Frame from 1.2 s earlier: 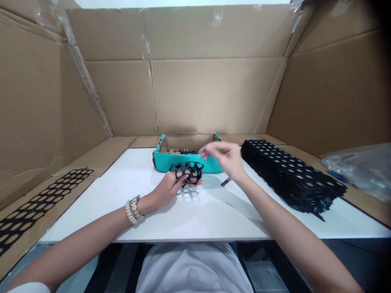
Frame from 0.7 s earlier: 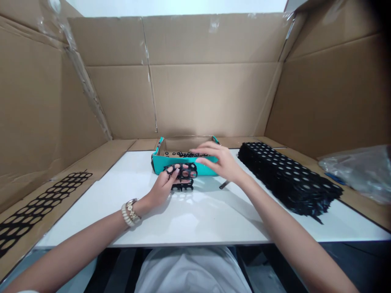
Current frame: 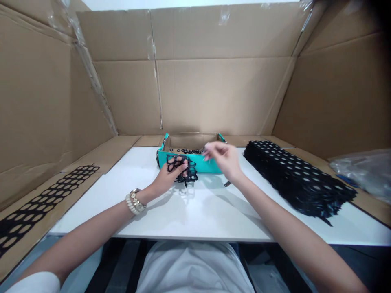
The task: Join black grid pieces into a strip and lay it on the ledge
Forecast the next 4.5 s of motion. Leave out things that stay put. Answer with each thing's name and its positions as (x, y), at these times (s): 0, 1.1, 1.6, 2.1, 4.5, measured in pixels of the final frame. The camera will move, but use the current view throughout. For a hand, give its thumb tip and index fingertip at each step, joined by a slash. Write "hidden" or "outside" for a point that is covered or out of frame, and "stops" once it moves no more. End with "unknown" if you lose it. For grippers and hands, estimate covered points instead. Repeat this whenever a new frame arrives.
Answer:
black perforated grid sheet: (183, 169) (58, 201) outside outside (48, 206)
left hand: (189, 165)/(184, 166) outside outside unknown
right hand: (208, 144)/(207, 150) (99, 180)/(84, 172) unknown

